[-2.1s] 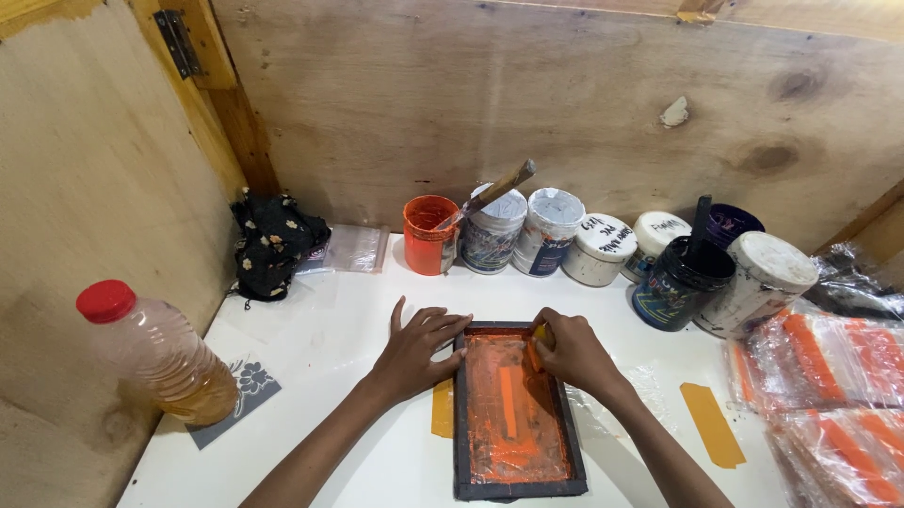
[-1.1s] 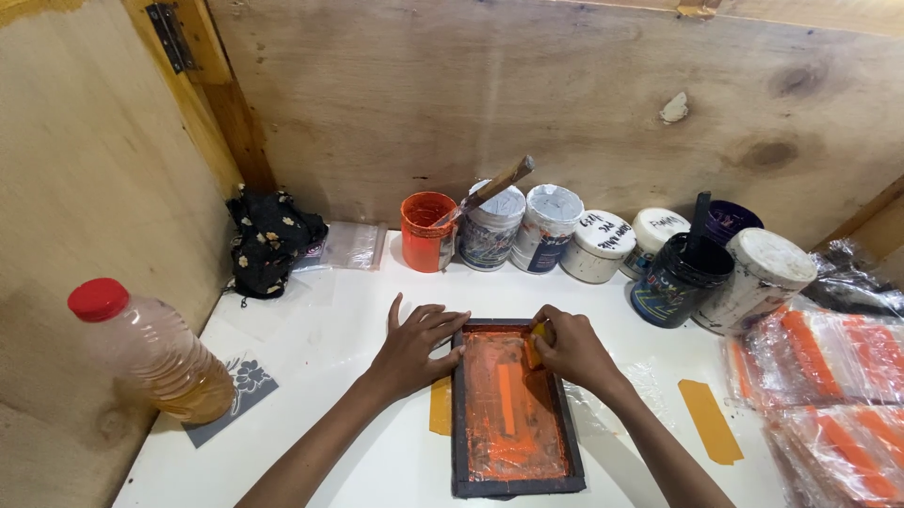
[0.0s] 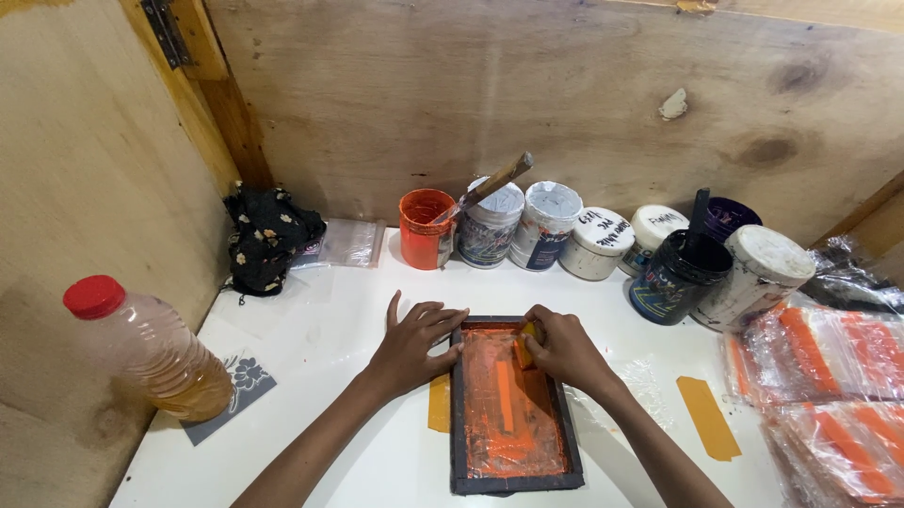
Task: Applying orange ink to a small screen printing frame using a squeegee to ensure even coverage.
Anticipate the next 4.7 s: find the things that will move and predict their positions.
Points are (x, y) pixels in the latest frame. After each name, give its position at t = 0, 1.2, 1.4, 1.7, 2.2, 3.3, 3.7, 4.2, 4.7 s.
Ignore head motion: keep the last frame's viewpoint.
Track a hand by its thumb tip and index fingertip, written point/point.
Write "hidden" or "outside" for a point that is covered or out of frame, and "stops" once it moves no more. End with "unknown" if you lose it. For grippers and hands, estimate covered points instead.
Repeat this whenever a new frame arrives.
yellow squeegee: (527, 343) (500, 324) (496, 323) (495, 327) (493, 331) (499, 387) (507, 425) (515, 413) (528, 328)
right hand: (527, 339)/(524, 328) (508, 326)/(505, 317) (505, 328)/(504, 321) (499, 331)/(503, 327) (501, 335)/(497, 331) (519, 392)/(510, 384) (533, 432)/(515, 418) (526, 408)/(527, 408) (537, 316)/(534, 304)

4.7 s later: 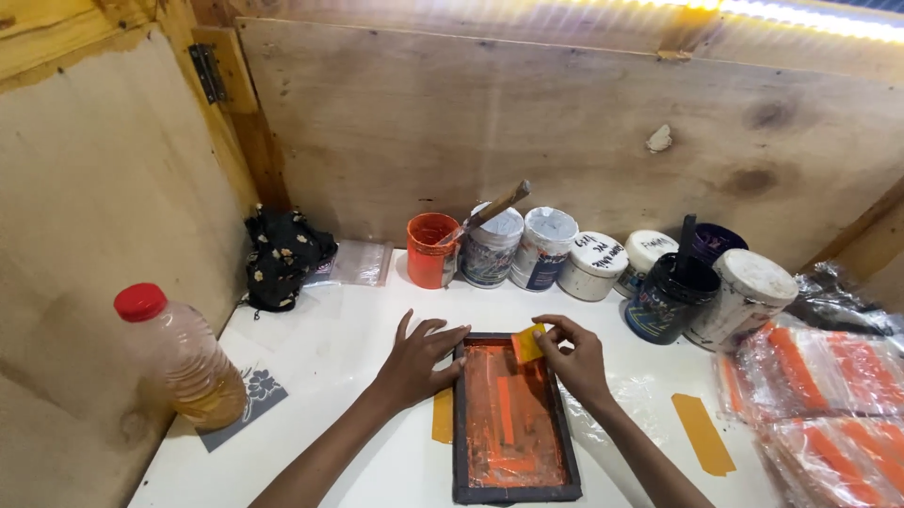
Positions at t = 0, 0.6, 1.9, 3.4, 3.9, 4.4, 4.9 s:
yellow squeegee: (528, 344) (534, 351) (517, 459) (504, 455) (498, 433) (499, 421) (501, 410)
right hand: (537, 333)/(534, 321) (545, 340)/(539, 330) (513, 443)/(509, 439) (517, 454)/(495, 430) (530, 427)/(503, 419) (520, 410)/(505, 403) (502, 413)/(495, 380)

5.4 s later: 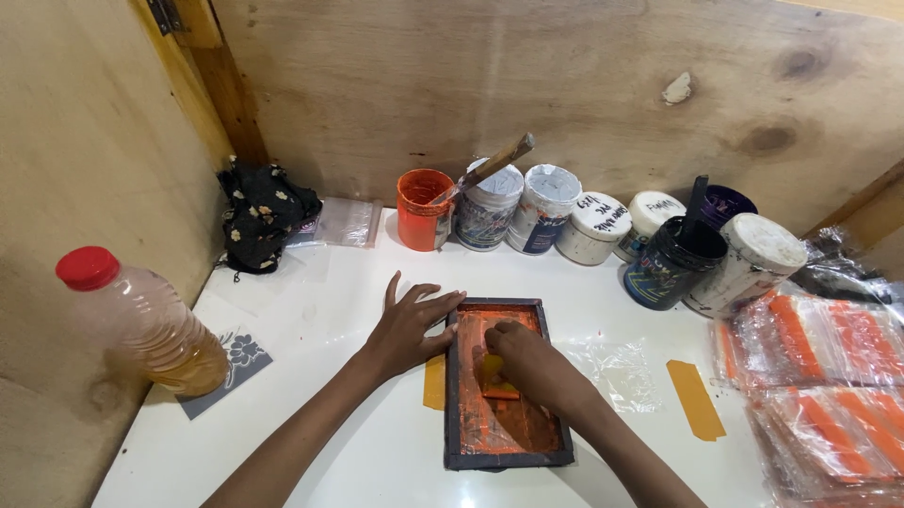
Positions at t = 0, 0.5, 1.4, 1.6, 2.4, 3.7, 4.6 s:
yellow squeegee: (494, 377) (494, 363) (486, 315) (488, 314) (523, 322) stops
right hand: (497, 379)/(490, 345) (504, 362)/(490, 331) (494, 316)/(487, 294) (494, 315)/(490, 294) (522, 313)/(524, 302) (554, 345)/(556, 304) (554, 345)/(556, 305)

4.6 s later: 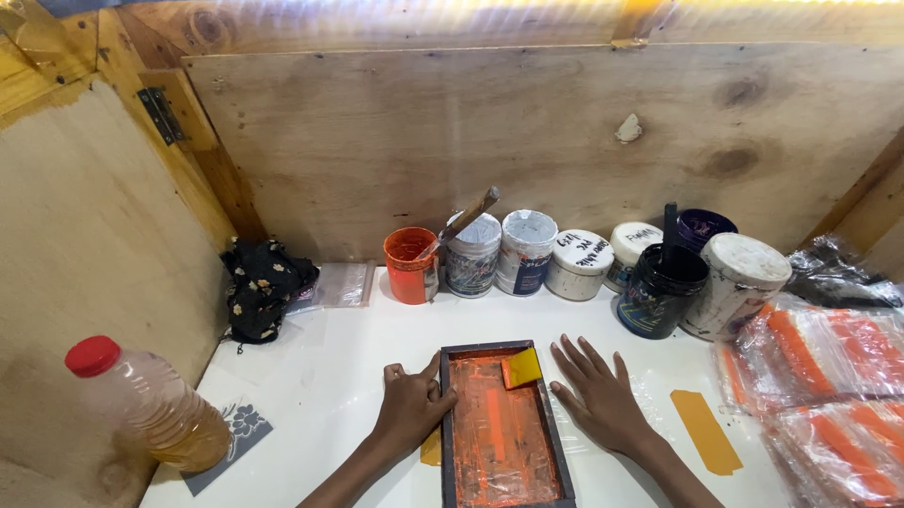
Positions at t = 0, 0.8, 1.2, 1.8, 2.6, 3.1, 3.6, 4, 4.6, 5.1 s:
yellow squeegee: (521, 368) (521, 368) (521, 368) (521, 368) (521, 368) (514, 349) (473, 312) (450, 298) (453, 301) (455, 306)
black screen printing frame with orange ink: (503, 426) (501, 428) (500, 427) (501, 433) (500, 434) (493, 423) (451, 385) (426, 375) stops
left hand: (455, 391)/(444, 350) (451, 386)/(450, 356) (448, 384)/(453, 360) (450, 385)/(452, 374) (448, 383)/(448, 388) (444, 374)/(446, 387) (404, 343)/(405, 341) (375, 329)/(365, 316) (374, 324)/(368, 342) (375, 327)/(368, 345)
right hand: (552, 386)/(550, 344) (552, 386)/(551, 343) (552, 386)/(551, 344) (552, 387)/(550, 345) (552, 388)/(550, 345) (551, 388)/(549, 346) (552, 387)/(551, 348) (585, 359)/(586, 336) (589, 425)/(589, 394) (570, 430)/(585, 410)

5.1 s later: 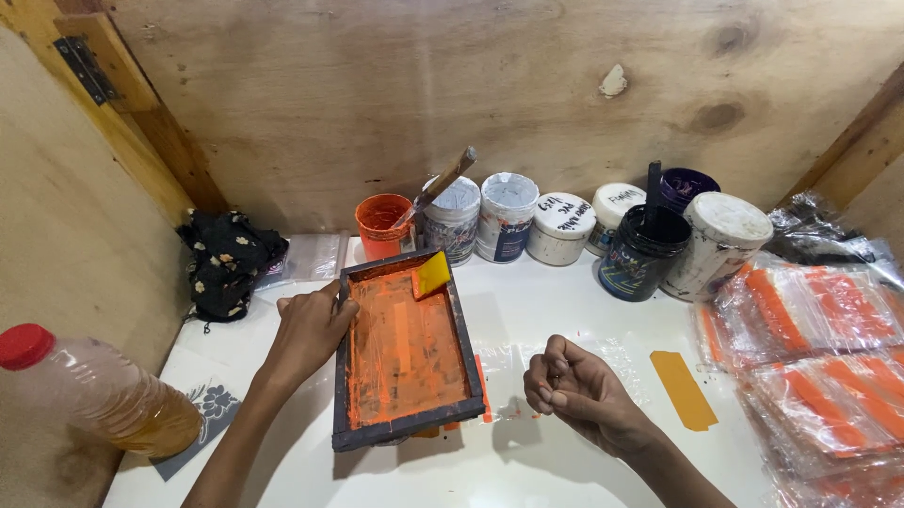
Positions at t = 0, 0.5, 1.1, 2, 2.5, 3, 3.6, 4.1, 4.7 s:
yellow squeegee: (431, 275) (431, 278) (430, 280) (498, 310) (581, 260) (570, 270) (527, 309) (518, 321) (518, 323)
black screen printing frame with orange ink: (405, 350) (406, 351) (406, 353) (479, 382) (557, 313) (554, 323) (513, 366) (504, 379) (505, 381)
clear plastic sheet: (513, 381) (513, 381) (513, 381) (513, 381) (483, 391) (479, 390) (426, 383) stops
left hand: (347, 300)/(341, 319) (346, 301)/(343, 319) (347, 302)/(344, 319) (415, 328)/(415, 319) (423, 371)/(426, 356) (422, 372)/(426, 348) (409, 365)/(403, 340) (408, 366)/(401, 341) (408, 357)/(397, 339)
right hand: (549, 399)/(564, 378) (539, 395)/(557, 381) (529, 406)/(553, 383) (528, 368)/(522, 334) (604, 311)/(598, 293) (603, 317)/(596, 298) (555, 356)/(551, 338) (540, 368)/(542, 349) (542, 372)/(542, 352)

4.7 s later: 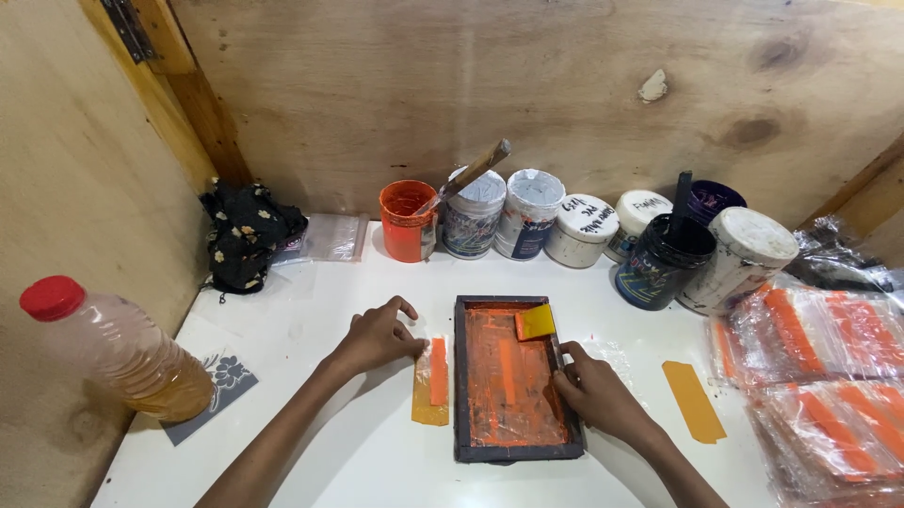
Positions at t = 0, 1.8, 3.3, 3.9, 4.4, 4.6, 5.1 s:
clear plastic sheet: (438, 373) (571, 368) stops
right hand: (555, 372)/(555, 353) (540, 254)/(540, 265) (552, 325)/(543, 296) (526, 317)/(533, 299) (532, 310)/(527, 299) (529, 310)/(524, 299) (522, 311)/(514, 304)

